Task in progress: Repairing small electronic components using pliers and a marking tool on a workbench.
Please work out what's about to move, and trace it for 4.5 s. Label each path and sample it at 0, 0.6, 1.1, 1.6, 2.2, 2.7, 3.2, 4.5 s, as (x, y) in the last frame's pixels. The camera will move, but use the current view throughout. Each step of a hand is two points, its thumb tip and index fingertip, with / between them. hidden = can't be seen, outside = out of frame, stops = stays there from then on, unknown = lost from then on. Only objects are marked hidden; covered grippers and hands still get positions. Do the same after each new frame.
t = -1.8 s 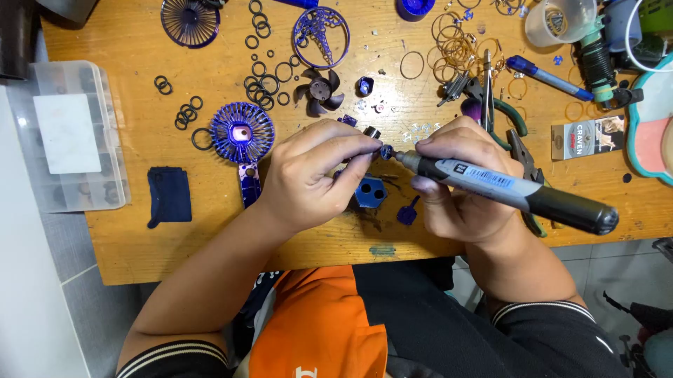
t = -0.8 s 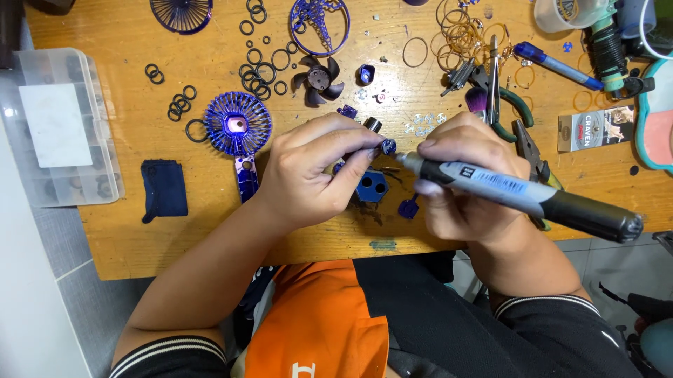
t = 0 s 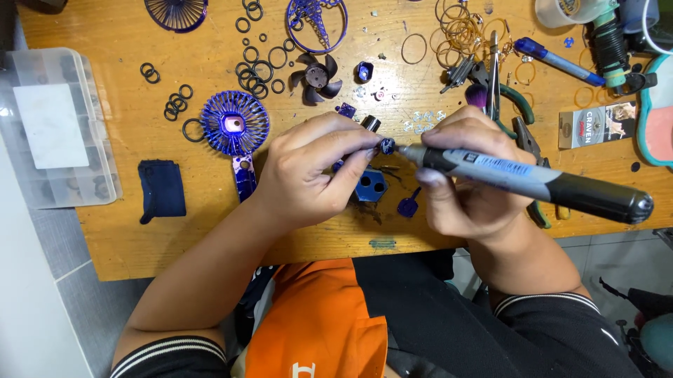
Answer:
grey and black marker: (520, 178) (519, 186) (521, 185) (521, 192) (520, 193) (529, 198) (471, 170) (412, 118)
small blue motor rotor: (387, 146) (387, 149) (388, 150) (386, 150) (386, 153) (385, 151) (387, 145) (378, 128)
left hand: (366, 147)/(377, 140) (365, 147)/(378, 140) (364, 147)/(378, 140) (364, 148)/(379, 142) (365, 148)/(379, 142) (363, 149)/(380, 141) (368, 148)/(378, 138) (366, 134)/(372, 122)
right hand: (423, 168)/(434, 136) (423, 177)/(434, 139) (422, 177)/(436, 139) (420, 177)/(435, 145) (420, 180)/(433, 145) (427, 182)/(439, 149) (425, 146)/(449, 125) (432, 133)/(412, 98)

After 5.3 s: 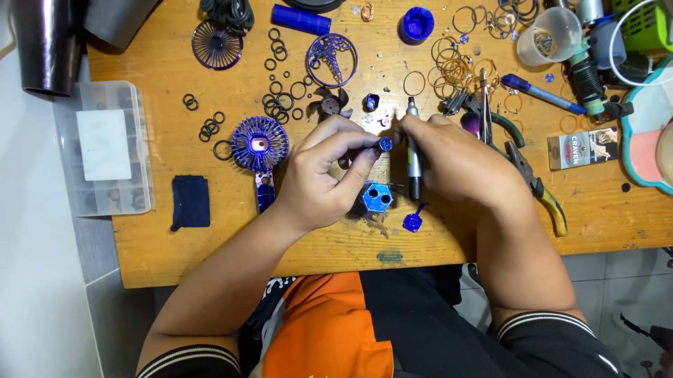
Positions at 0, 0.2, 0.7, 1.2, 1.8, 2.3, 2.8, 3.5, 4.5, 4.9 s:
grey and black marker: (413, 150) (435, 138) (476, 140) (480, 143) (475, 147) (469, 155) (458, 151) (536, 142) (500, 172) (490, 181)
small blue motor rotor: (385, 144) (386, 148) (391, 151) (391, 153) (395, 155) (394, 156) (392, 160) (385, 146) stops
right hand: (436, 175)/(403, 139) (414, 154)/(419, 123) (418, 155)/(461, 112) (408, 158)/(449, 110) (400, 160)/(437, 104) (401, 160)/(433, 109) (400, 163)/(421, 114) (495, 118)/(496, 79) (444, 179)/(450, 148) (429, 180)/(435, 149)

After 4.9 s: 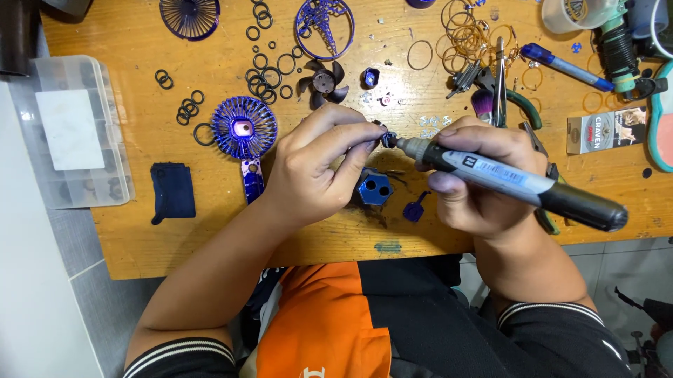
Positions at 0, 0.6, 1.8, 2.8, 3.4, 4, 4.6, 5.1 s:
grey and black marker: (507, 180) (507, 188) (513, 186) (514, 184) (513, 184) (511, 189) (519, 186) (512, 190)
right hand: (436, 177)/(444, 139) (434, 184)/(446, 145) (438, 181)/(453, 141) (439, 180)/(458, 139) (439, 181)/(455, 141) (439, 181)/(452, 143) (449, 179)/(461, 142) (440, 183)/(449, 145)

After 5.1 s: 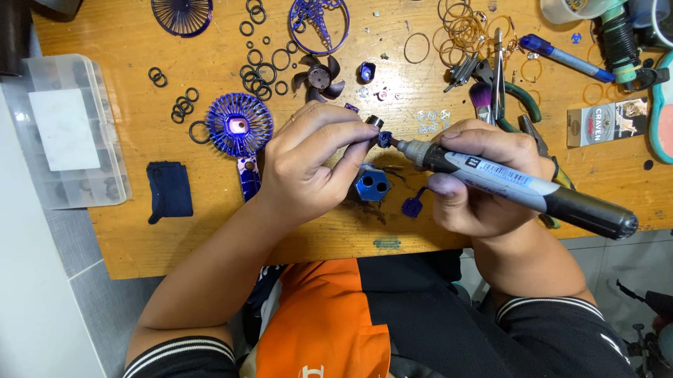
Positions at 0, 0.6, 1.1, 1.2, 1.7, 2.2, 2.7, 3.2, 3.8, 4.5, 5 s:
grey and black marker: (511, 184) (507, 188) (508, 188) (511, 181) (510, 185) (514, 183) (461, 156) (456, 152) (455, 158) (460, 157) (460, 156)
left hand: (367, 133)/(372, 130) (368, 132)/(370, 130) (369, 131)/(372, 129) (368, 131)/(370, 129) (365, 131)/(369, 130) (367, 131)/(371, 132) (365, 133)/(372, 128) (368, 135)/(373, 130) (365, 135)/(375, 130) (363, 133)/(372, 131) (368, 145)/(371, 143)
right hand: (438, 178)/(447, 139) (432, 182)/(446, 142) (432, 180)/(444, 142) (436, 177)/(453, 135) (435, 180)/(446, 141) (438, 182)/(453, 137) (401, 156)/(438, 138) (399, 157)/(438, 130) (395, 152)/(438, 137) (400, 149)/(443, 137) (407, 146)/(449, 141)

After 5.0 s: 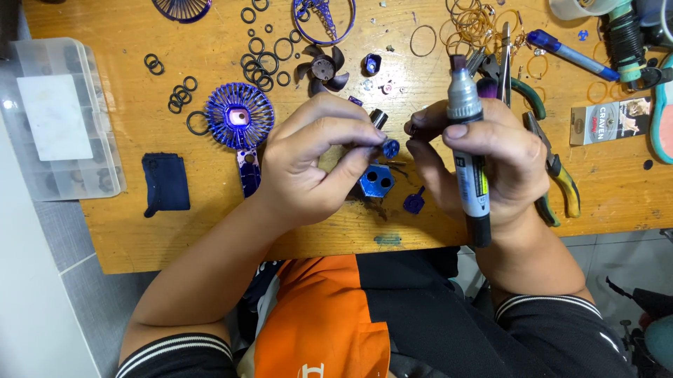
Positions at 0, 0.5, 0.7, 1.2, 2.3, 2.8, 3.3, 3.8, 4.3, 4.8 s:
grey and black marker: (470, 153) (473, 155) (472, 155) (480, 150) (476, 161) (461, 166) (463, 166) (465, 167) (469, 167) (533, 191)
small blue motor rotor: (390, 148) (390, 167) (391, 167) (392, 162) (396, 139) (400, 142) (400, 145) (399, 152) (396, 158) (393, 147)
left hand: (375, 140)/(378, 138) (381, 161)/(381, 155) (382, 160)/(384, 156) (382, 155)/(384, 151) (380, 131)/(384, 126) (380, 132)/(387, 131) (381, 134)/(385, 135) (376, 140)/(383, 142) (379, 148)/(383, 147) (376, 143)/(381, 135)
right hand: (414, 142)/(460, 137) (411, 146)/(469, 141) (411, 148)/(469, 142) (421, 153)/(480, 131) (419, 164)/(480, 144) (407, 166)/(460, 152) (407, 168)/(466, 154) (407, 176)/(463, 154) (406, 179)/(471, 148) (473, 181)/(477, 138)

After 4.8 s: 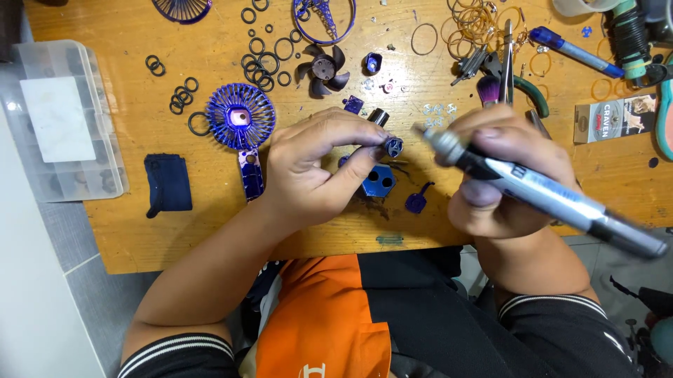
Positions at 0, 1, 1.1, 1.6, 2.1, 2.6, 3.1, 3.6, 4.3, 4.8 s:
grey and black marker: (536, 191) (542, 193) (536, 196) (535, 198) (530, 198) (525, 208) (525, 212) (522, 208) (525, 203) (524, 196)
right hand: (474, 181)/(479, 137) (469, 182)/(471, 138) (463, 186)/(465, 142) (461, 187)/(462, 148) (460, 192)/(459, 148) (454, 197)/(454, 156) (455, 199)/(457, 158) (452, 192)/(454, 154) (453, 193)/(456, 149) (454, 189)/(460, 141)

